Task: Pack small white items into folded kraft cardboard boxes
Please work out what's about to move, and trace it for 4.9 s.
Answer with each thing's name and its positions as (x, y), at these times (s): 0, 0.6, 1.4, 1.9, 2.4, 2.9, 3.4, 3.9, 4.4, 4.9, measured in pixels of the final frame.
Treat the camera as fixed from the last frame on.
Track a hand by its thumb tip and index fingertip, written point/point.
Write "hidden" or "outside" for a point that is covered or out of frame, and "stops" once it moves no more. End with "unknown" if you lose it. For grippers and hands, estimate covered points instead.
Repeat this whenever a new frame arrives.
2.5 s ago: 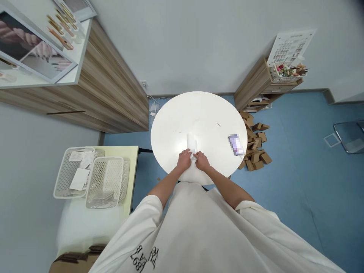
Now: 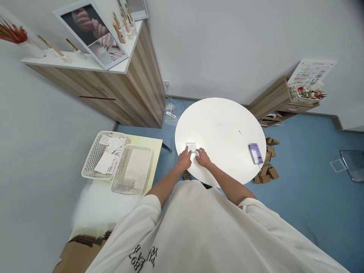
kraft cardboard box: (80, 256) (80, 256) (80, 256) (97, 256) (97, 254) (95, 261) (85, 268) (89, 226) (188, 166) (216, 154)
left hand: (189, 160)/(191, 151) (203, 191)/(205, 181) (137, 262)/(133, 251) outside outside outside outside outside (189, 210)/(194, 197) (212, 180)/(220, 170)
right hand: (197, 157)/(197, 150) (211, 187)/(208, 180) (150, 245)/(146, 239) outside/(122, 269) outside/(123, 272) outside outside (101, 268)/(86, 262) (204, 188)/(196, 179) (227, 171)/(223, 163)

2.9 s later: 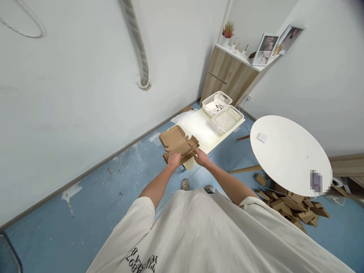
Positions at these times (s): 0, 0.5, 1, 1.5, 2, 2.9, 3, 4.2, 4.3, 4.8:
kraft cardboard box: (179, 144) (181, 140) (212, 119) (275, 134) (288, 148) (279, 149) stops
left hand: (180, 157)/(180, 157) (184, 152)/(185, 149) (214, 141)/(220, 130) (271, 150)/(284, 142) (281, 156)/(292, 154) (276, 153)/(276, 154) (275, 152)/(277, 154) (275, 147)/(280, 143) (273, 146)/(276, 141) (278, 150)/(281, 145)
right hand: (195, 156)/(192, 147) (192, 145)/(188, 142) (225, 131)/(221, 124) (286, 148)/(283, 139) (295, 161)/(292, 156) (289, 154)/(285, 155) (294, 153)/(289, 153) (284, 157)/(287, 150) stops

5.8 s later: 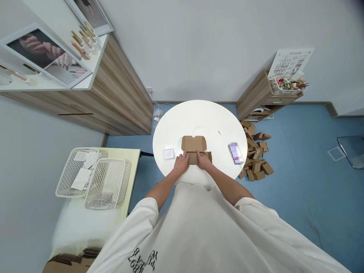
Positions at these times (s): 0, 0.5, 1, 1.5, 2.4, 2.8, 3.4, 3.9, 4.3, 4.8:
clear plastic case with white card: (169, 154) (169, 154) (169, 154) (169, 154) (169, 154) (170, 152) (195, 157) stops
left hand: (187, 165)/(189, 156) (188, 164)/(191, 153) (188, 164)/(191, 154) (188, 164)/(191, 155) (168, 154)/(163, 152) (169, 153)/(167, 154) (192, 159)/(192, 158) (182, 148)/(179, 146) (179, 142)/(184, 145) (180, 143)/(185, 147)
right hand: (197, 164)/(198, 150) (210, 165)/(210, 153) (202, 160)/(203, 150) (197, 164)/(201, 160) (201, 164)/(198, 151) (201, 163)/(198, 150) (202, 163)/(198, 149) (205, 150)/(208, 143) (209, 142)/(206, 142) (211, 143)/(204, 145)

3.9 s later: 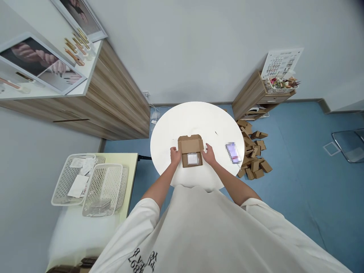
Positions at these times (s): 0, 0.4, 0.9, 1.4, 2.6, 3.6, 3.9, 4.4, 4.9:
kraft cardboard box: (191, 151) (192, 153) (192, 155) (192, 158) (192, 155) (192, 155) (193, 156) (190, 157) (190, 159)
left hand: (180, 150)/(177, 148) (176, 144)/(181, 147) (177, 145)/(182, 149) (184, 170)/(185, 162) (183, 156)/(184, 152) (183, 158)/(184, 152) (186, 164)/(183, 152) (184, 166)/(181, 158) (185, 168)/(183, 158)
right hand: (202, 151)/(205, 144) (206, 143)/(203, 143) (208, 144)/(201, 146) (200, 168)/(200, 160) (202, 156)/(200, 150) (202, 156)/(199, 151) (200, 162)/(201, 152) (199, 163)/(199, 159) (198, 168)/(201, 160)

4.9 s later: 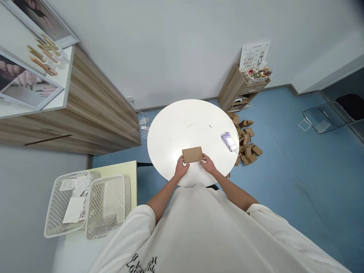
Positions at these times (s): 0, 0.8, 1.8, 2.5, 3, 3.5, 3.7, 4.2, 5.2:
kraft cardboard box: (192, 155) (250, 150) hidden hidden hidden hidden hidden hidden hidden
empty clear plastic case: hidden hidden hidden hidden hidden (109, 228) (105, 228) (100, 223) (199, 169)
left hand: (188, 164)/(184, 155) (245, 162)/(243, 151) (239, 156)/(236, 146) (173, 188)/(171, 178) (120, 231)/(117, 222) (103, 244)/(99, 227) (99, 248)/(90, 233) (98, 247)/(91, 233) (196, 176)/(195, 169)
right hand: (201, 161)/(202, 153) (259, 158)/(257, 153) (258, 153)/(253, 148) (195, 175)/(192, 169) (133, 207)/(130, 205) (110, 221)/(105, 222) (107, 220)/(106, 216) (106, 213)/(106, 209) (204, 168)/(202, 162)

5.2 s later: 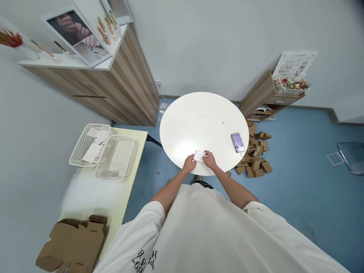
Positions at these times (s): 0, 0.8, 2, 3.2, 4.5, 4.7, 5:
empty clear plastic case: (199, 156) (200, 153) (200, 152) (199, 152) (199, 148) stops
left hand: (194, 162)/(196, 156) (198, 155)/(198, 150) (197, 149)/(197, 148) (195, 154)/(195, 150) (166, 154)/(166, 149) (144, 155)/(146, 151) (107, 154)/(110, 150)
right hand: (204, 157)/(204, 152) (207, 155)/(205, 152) (205, 151)/(202, 152) (205, 150)/(203, 148) (181, 148)/(177, 148) (161, 151)/(156, 151) (130, 152)/(128, 152)

